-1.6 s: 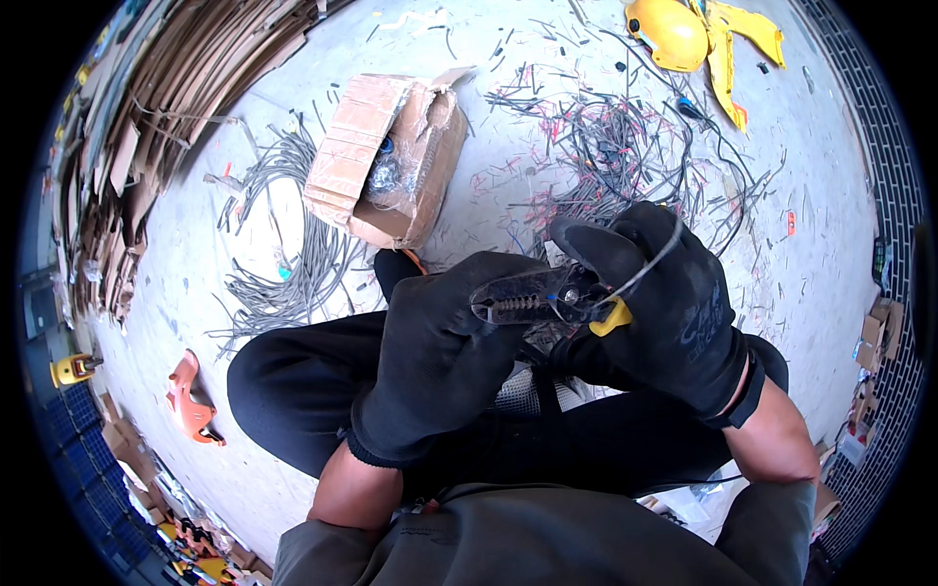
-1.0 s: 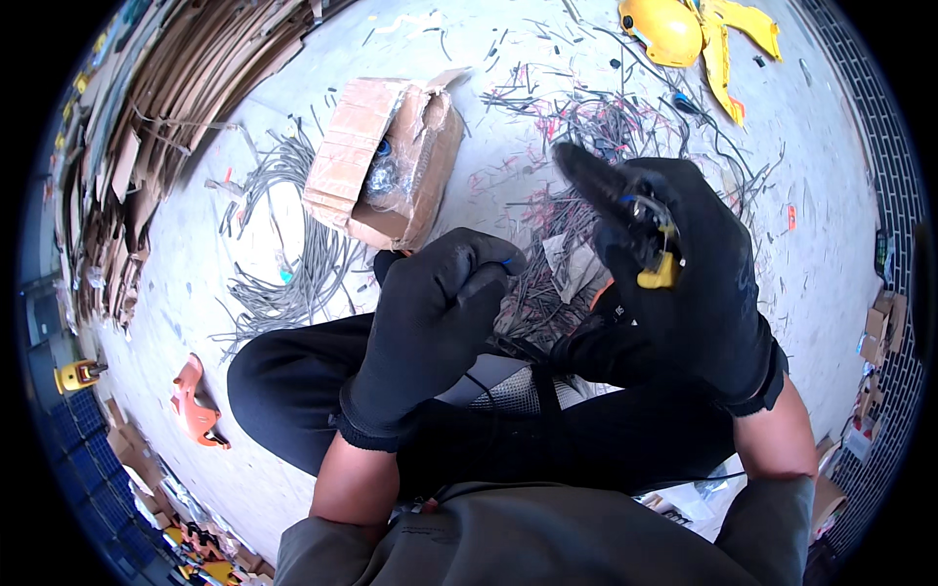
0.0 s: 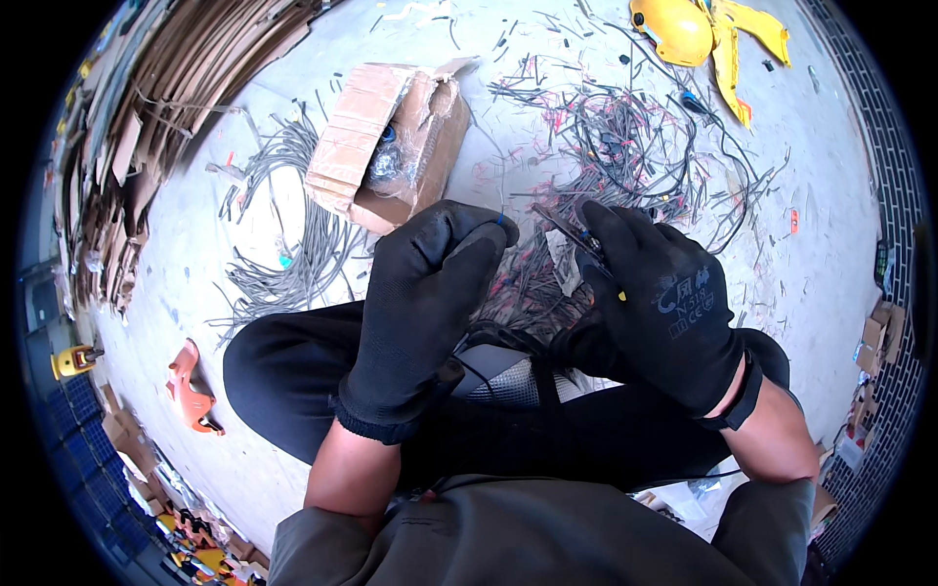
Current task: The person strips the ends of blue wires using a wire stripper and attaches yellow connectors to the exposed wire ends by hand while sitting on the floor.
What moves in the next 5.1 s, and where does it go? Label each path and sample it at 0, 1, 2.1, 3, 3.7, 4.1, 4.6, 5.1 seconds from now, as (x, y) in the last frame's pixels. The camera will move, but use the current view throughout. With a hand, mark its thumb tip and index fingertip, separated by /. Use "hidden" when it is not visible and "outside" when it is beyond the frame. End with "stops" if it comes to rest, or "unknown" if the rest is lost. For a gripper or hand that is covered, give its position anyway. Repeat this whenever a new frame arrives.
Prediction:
yellow-handled wire stripper: (589, 245) (573, 250) (571, 260) (573, 266) (591, 268) (725, 139) (694, 172) (585, 269)
thin blue wire: (501, 217) (550, 249) (546, 249) (556, 254) (573, 258) (581, 299) (537, 243) hidden
left hand: (492, 239)/(507, 237) (532, 277)/(546, 264) (533, 289)/(544, 270) (537, 296)/(554, 273) (541, 307)/(556, 268) (550, 312)/(560, 294) (523, 269)/(535, 259) (547, 300)/(550, 292)
right hand: (602, 263)/(594, 210) (610, 266)/(578, 188) (595, 263)/(576, 210) (596, 265)/(579, 216) (595, 285)/(581, 234) (676, 184)/(660, 174) (664, 200)/(641, 183) (583, 279)/(573, 232)

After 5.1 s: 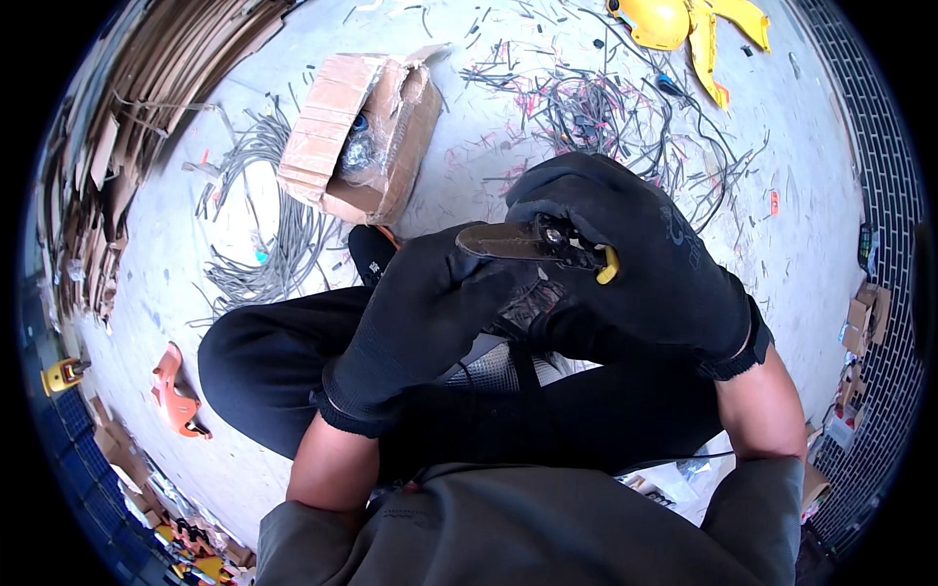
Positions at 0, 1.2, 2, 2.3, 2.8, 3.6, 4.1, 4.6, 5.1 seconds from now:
yellow-handled wire stripper: (554, 240) (741, 106) (651, 148) (625, 152) (646, 187) (550, 216) (532, 212) stops
thin blue wire: hidden (457, 195) (437, 182) (432, 181) (448, 182) (473, 184) (511, 202) stops
left hand: (516, 275)/(520, 268) (445, 212)/(470, 216) (427, 199)/(448, 195) (440, 202)/(458, 205) (453, 200)/(467, 197) (461, 202)/(476, 196) (490, 229)/(505, 226) (487, 229)/(506, 214) (487, 234)/(501, 226)
right hand: (553, 252)/(539, 203) (713, 120)/(693, 102) (612, 201)/(579, 186) (576, 230)/(561, 214) (552, 239)/(552, 205) (586, 248)/(569, 193) (581, 249)/(559, 165) (579, 228)/(569, 171) (582, 217)/(572, 178)

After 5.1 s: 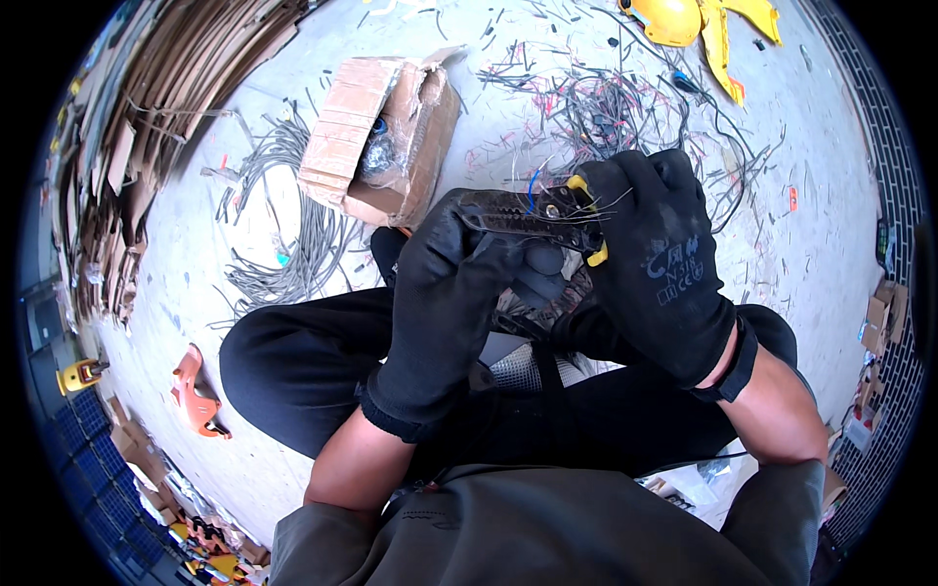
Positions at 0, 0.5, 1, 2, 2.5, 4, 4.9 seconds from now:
yellow-handled wire stripper: (557, 217) (561, 228) (572, 233) (694, 113) (619, 198) (595, 255) (595, 255)
thin blue wire: (531, 201) (528, 216) (548, 222) (540, 234) hidden (521, 236) (422, 191)
left hand: (511, 232)/(524, 224) (507, 255)/(529, 225) (513, 265)/(538, 236) (504, 270)/(533, 251) (490, 224)/(498, 226) (505, 252)/(499, 245) (397, 203)/(398, 214)
right hand: (604, 215)/(593, 175) (604, 222)/(588, 165) (622, 247)/(577, 175) (655, 164)/(625, 157) (617, 218)/(623, 188) (546, 248)/(542, 221) (601, 226)/(604, 224)

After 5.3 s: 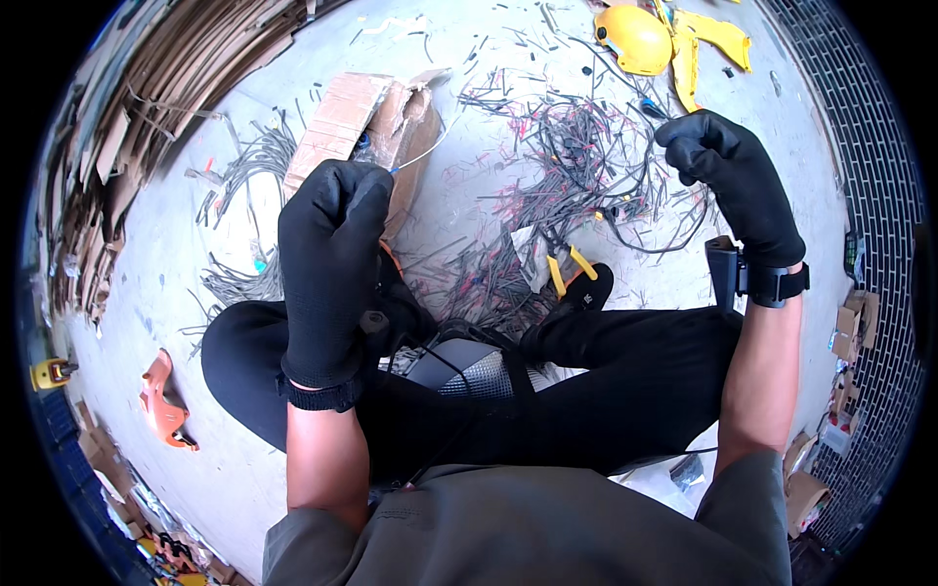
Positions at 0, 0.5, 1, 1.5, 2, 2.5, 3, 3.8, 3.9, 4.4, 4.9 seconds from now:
yellow-handled wire stripper: (561, 256) (561, 256) (561, 256) (561, 256) (561, 256) (561, 256) (558, 255) (582, 227) (580, 229) (562, 234) (543, 206)
thin blue wire: (396, 170) (411, 174) (428, 179) (498, 207) (519, 199) (476, 181) (447, 179) (456, 174) (459, 173) (470, 176) (498, 195)
left hand: (377, 180)/(376, 195) (395, 187)/(397, 198) (416, 191)/(417, 200) (477, 215)/(485, 214) (492, 237)/(502, 231) (446, 198)/(452, 204) (428, 196)/(442, 200) (438, 192)/(446, 205) (444, 194)/(448, 209) (456, 197)/(463, 213) (483, 206)/(496, 217)
right hand: (680, 148)/(662, 140) (672, 144)/(630, 126) (645, 146)/(654, 93) (522, 200)/(509, 196) (583, 148)/(566, 159) (586, 153)/(588, 163) (559, 271)/(572, 256) (601, 245)/(608, 241) (600, 249)/(609, 245) (585, 265)/(578, 249) (587, 246)/(562, 176)

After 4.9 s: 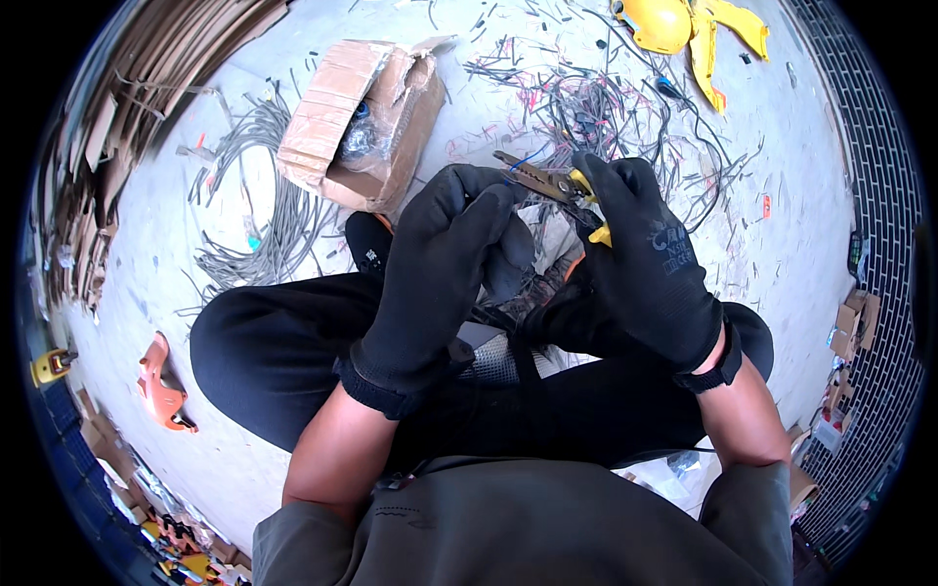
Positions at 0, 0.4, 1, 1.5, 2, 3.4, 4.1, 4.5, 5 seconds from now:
yellow-handled wire stripper: (569, 192) (570, 191) (568, 198) (563, 197) (563, 204) (573, 208) (577, 204) (575, 210) (580, 201)
thin blue wire: (516, 176) (534, 179) (539, 187) (542, 192) (545, 195) (554, 207) (550, 199) stops
left hand: (500, 189)/(513, 200) (511, 210)/(513, 225) (523, 218)/(541, 210) (516, 227)/(544, 207) (513, 234)/(540, 225) (519, 236)/(543, 220) (518, 237)/(544, 213) (523, 241)/(544, 222) (518, 253)/(542, 227)
right hand: (608, 234)/(586, 157) (603, 220)/(597, 156) (601, 205)/(595, 149) (601, 221)/(589, 156) (601, 225)/(574, 154) (621, 231)/(590, 149) (613, 210)/(590, 148) (617, 224)/(594, 149) (622, 225)/(597, 153)

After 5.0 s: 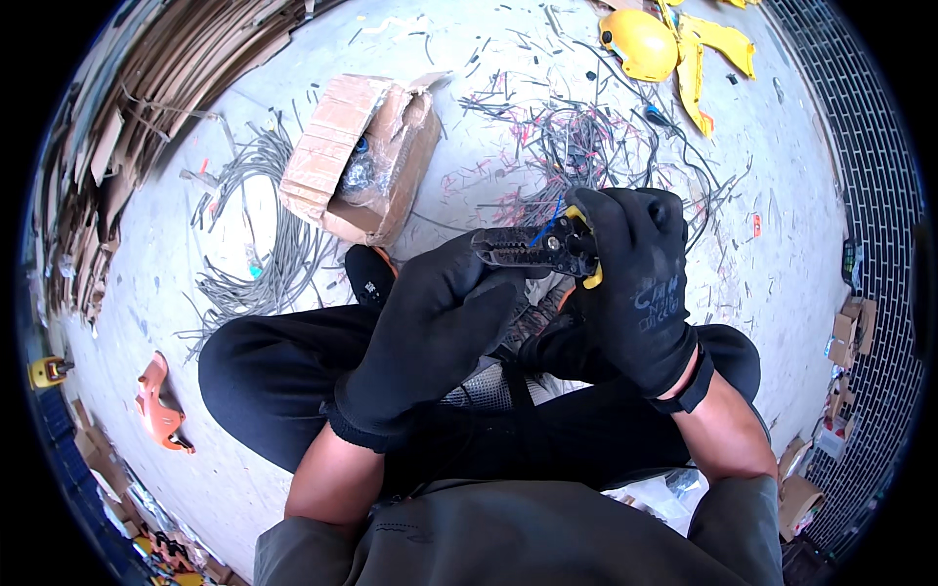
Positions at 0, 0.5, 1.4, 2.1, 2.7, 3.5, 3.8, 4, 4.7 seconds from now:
yellow-handled wire stripper: (558, 246) (545, 254) (530, 269) (530, 264) (527, 239) (682, 152) (704, 170) (653, 206) (552, 238)
thin blue wire: (539, 236) (512, 252) hidden hidden hidden (431, 238) (406, 229) (448, 251) (484, 292)
left hand: (507, 290)/(529, 266) (488, 258)/(508, 260) (467, 241)/(475, 257) (492, 245)/(479, 273) (478, 263)/(484, 285) (358, 222)/(385, 266) (332, 217)/(365, 262) (384, 223)/(407, 269) (446, 249)/(476, 240)
right hand: (607, 259)/(581, 193) (548, 310)/(536, 282) (528, 303)/(533, 275) (533, 288)/(541, 263) (531, 271)/(538, 258) (656, 168)/(626, 157) (657, 181)/(627, 160) (595, 238)/(586, 207) (535, 290)/(520, 281)

